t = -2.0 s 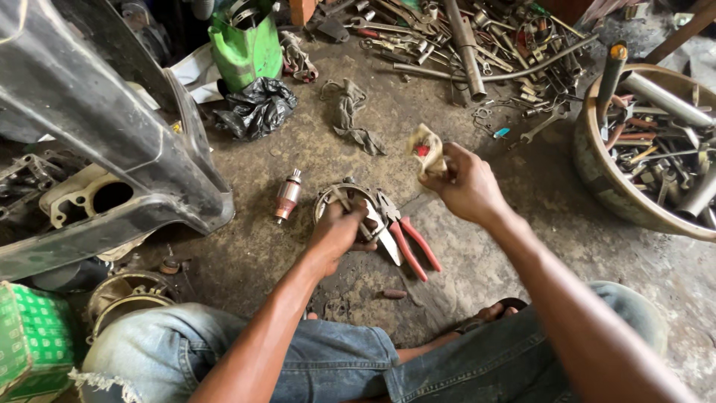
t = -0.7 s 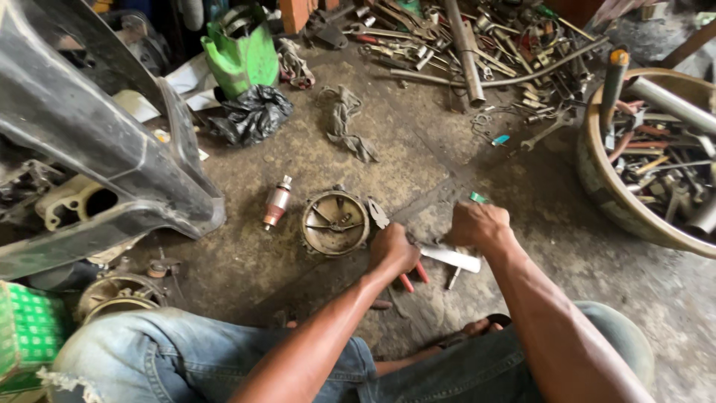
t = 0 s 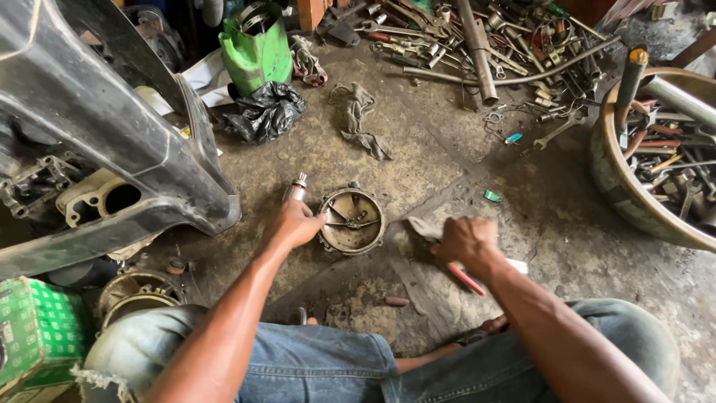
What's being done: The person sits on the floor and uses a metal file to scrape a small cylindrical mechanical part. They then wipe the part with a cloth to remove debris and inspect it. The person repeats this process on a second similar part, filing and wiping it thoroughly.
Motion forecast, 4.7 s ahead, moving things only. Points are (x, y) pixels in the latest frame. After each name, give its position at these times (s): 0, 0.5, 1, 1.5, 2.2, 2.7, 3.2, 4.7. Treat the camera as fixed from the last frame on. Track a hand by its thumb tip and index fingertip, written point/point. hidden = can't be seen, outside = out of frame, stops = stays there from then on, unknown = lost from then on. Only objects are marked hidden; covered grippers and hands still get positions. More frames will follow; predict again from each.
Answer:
stained beige cloth: hidden (436, 219) (438, 207) (362, 212) (392, 216) (413, 219) (393, 227) (402, 219)
round ribbed metal cover: (351, 221) (353, 219) (355, 212) (361, 206) (354, 205) (342, 221) (337, 216) (337, 216)
left hand: (324, 217)/(310, 222) (337, 230)/(315, 220) (348, 224)/(340, 209) (344, 222)/(351, 193) (347, 206)/(332, 184) (335, 210)/(321, 207) (380, 214)/(383, 234) (392, 228)/(389, 223)
right hand: (438, 248)/(462, 250) (428, 232)/(444, 219) (427, 215)/(444, 209) (363, 224)/(354, 203) (365, 237)/(351, 217) (407, 201)/(414, 207) (395, 202)/(394, 226) (410, 191)/(391, 212)

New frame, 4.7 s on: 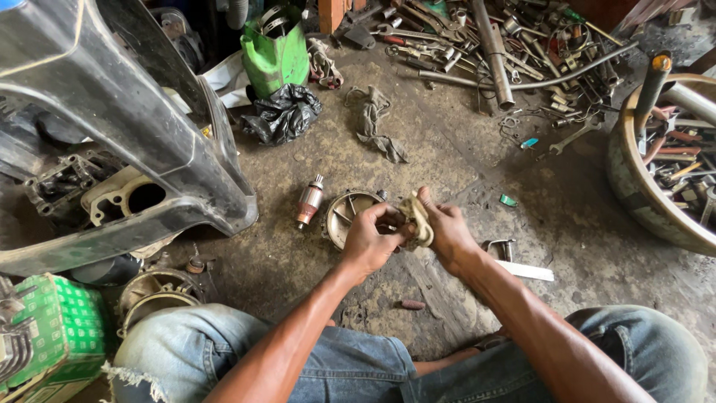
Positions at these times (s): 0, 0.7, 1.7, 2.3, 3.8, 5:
left hand: (410, 230)/(406, 226) (400, 224)/(402, 212) (407, 229)/(403, 218) (390, 230)/(398, 220) (403, 226)/(403, 215) (404, 240)/(406, 186)
right hand: (427, 194)/(407, 214) (422, 207)/(413, 214) (411, 210)/(409, 203) (417, 219)/(407, 193) (412, 212)/(416, 191) (412, 214)/(413, 198)

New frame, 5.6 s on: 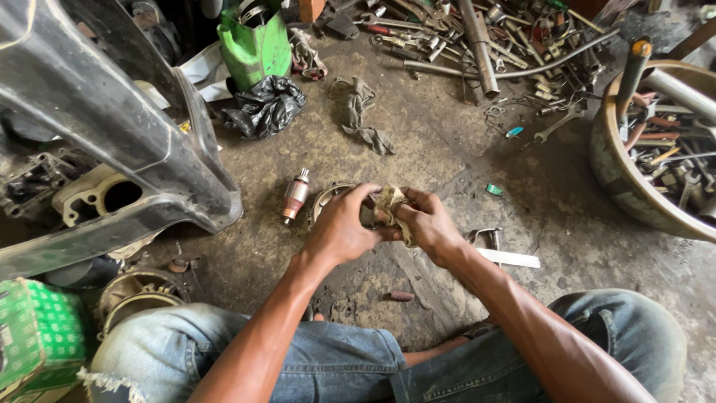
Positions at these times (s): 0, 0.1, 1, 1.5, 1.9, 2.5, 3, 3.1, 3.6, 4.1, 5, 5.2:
stained beige cloth: (394, 209) (394, 206) (395, 224) (398, 230) (402, 227) (401, 222) (397, 218) (397, 217) (402, 233) stops
small cylindrical metal part: (373, 209) (375, 209) (369, 217) (374, 217) (377, 216) (377, 217) (378, 211) (378, 209) (366, 189) (377, 212) (374, 210) (384, 207)
left hand: (394, 231)/(376, 189) (402, 232)/(388, 205) (368, 202)/(370, 213) (367, 203)/(365, 210) (379, 220)/(383, 214) (379, 224)/(385, 216) (378, 220)/(381, 215) (377, 215)/(381, 212) (355, 190)/(366, 194) (378, 213)/(382, 216) (371, 207)/(375, 210) (380, 204)/(384, 211)
right hand: (396, 207)/(387, 200) (397, 200)/(389, 196) (385, 208)/(382, 212) (384, 213)/(388, 213) (391, 219)/(390, 208) (393, 216)/(394, 203) (392, 214)/(395, 197) (393, 212)/(395, 195) (397, 194)/(400, 200) (385, 215)/(381, 208) (382, 218)/(381, 203) (387, 208)/(384, 203)

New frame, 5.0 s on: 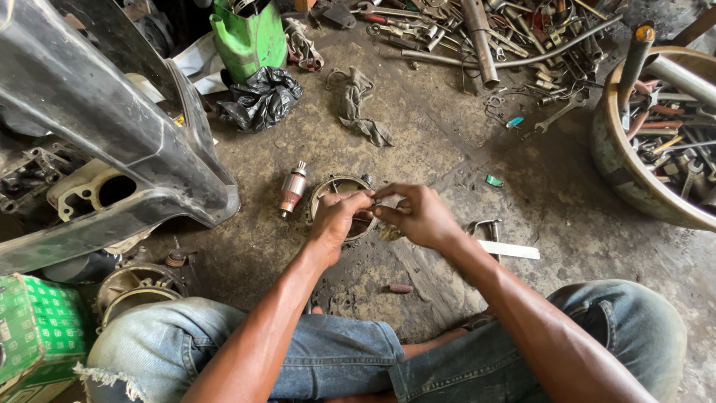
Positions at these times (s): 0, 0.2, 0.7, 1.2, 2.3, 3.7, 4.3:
round ribbed metal cover: (341, 207) (341, 207) (341, 207) (341, 207) (343, 206) (370, 217) (363, 218)
small cylindrical metal part: (371, 203) (382, 199) (438, 182) (438, 196) (438, 196) hidden hidden
small ridged cylindrical metal part: hidden hidden hidden hidden hidden (398, 200) (415, 176)
left hand: (368, 200)/(372, 203) (377, 197)/(381, 203) (379, 222)/(378, 212) (373, 216)/(373, 215) (367, 221)/(330, 175) (360, 265)/(361, 177) (356, 263)/(355, 178)
right hand: (379, 211)/(378, 195) (384, 200)/(381, 196) (436, 182)/(440, 181) (481, 203)/(491, 202) (462, 192)/(468, 182) (408, 217)/(393, 196) (421, 185)/(410, 179)

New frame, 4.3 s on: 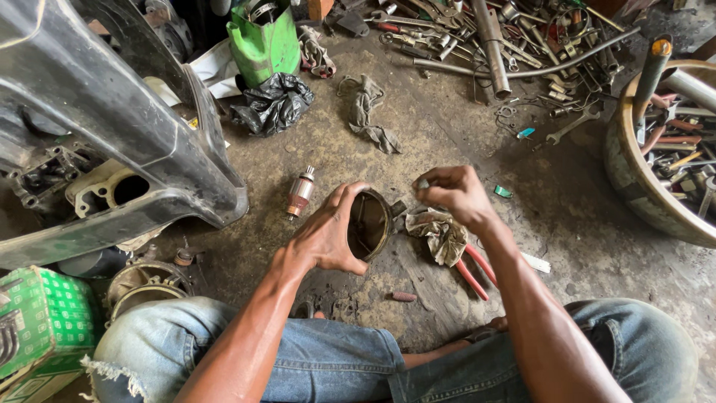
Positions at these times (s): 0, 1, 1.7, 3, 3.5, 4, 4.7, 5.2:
stained beige cloth: (440, 234) (440, 234) (432, 215) (397, 202) (403, 206) (418, 193) (414, 214) (404, 216)
round ribbed metal cover: (367, 225) (331, 217) stops
small ridged cylindrical metal part: (422, 185) (381, 208) (364, 189) (374, 192) (369, 185) (372, 191) (393, 216) (386, 205)
left hand: (360, 270)/(362, 184) (386, 229)/(387, 207) (354, 194)/(360, 188) (367, 187)/(373, 198) (361, 181)/(372, 187) (366, 186)/(374, 190) (395, 215)/(402, 224) (387, 212)/(394, 207)
right hand: (427, 194)/(416, 187) (393, 209)/(395, 225) (443, 218)/(450, 217) (428, 199)/(426, 178) (435, 187)/(412, 180) (438, 201)/(424, 174) (428, 188)/(410, 182) (423, 199)/(411, 186)

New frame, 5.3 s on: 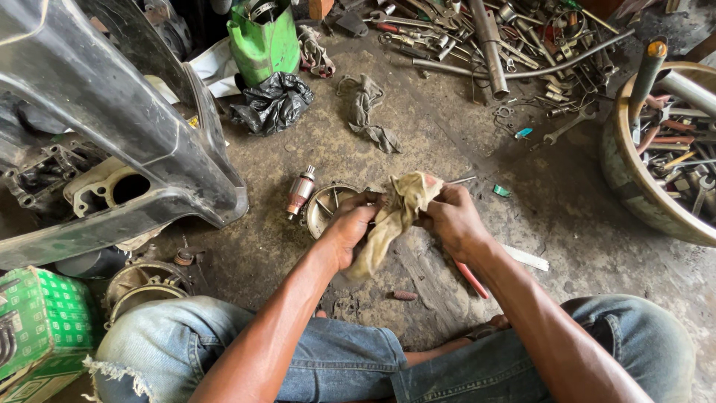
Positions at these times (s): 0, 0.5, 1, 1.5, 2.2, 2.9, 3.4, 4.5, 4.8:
stained beige cloth: (401, 215) (403, 211) (404, 212) (407, 212) (411, 205) (410, 205) (413, 207) (397, 216) (396, 215)
small ridged cylindrical metal part: (379, 203) (381, 201) (377, 216) (385, 199) (388, 205) (395, 207) hidden (376, 202) (377, 192)
left hand: (388, 210)/(394, 204) (393, 205)/(394, 216) (369, 198)/(379, 200) (392, 201)/(396, 205) (395, 220)/(397, 214) (389, 206)/(394, 200) (394, 213)/(396, 204) (372, 200)/(372, 206) (379, 199)/(381, 194)
right hand: (418, 198)/(406, 188) (408, 214)/(401, 206) (410, 208)/(403, 188) (419, 211)/(409, 187) (416, 210)/(405, 189) (419, 213)/(408, 184) (422, 208)/(410, 189) (408, 223)/(404, 186) (413, 212)/(415, 174)

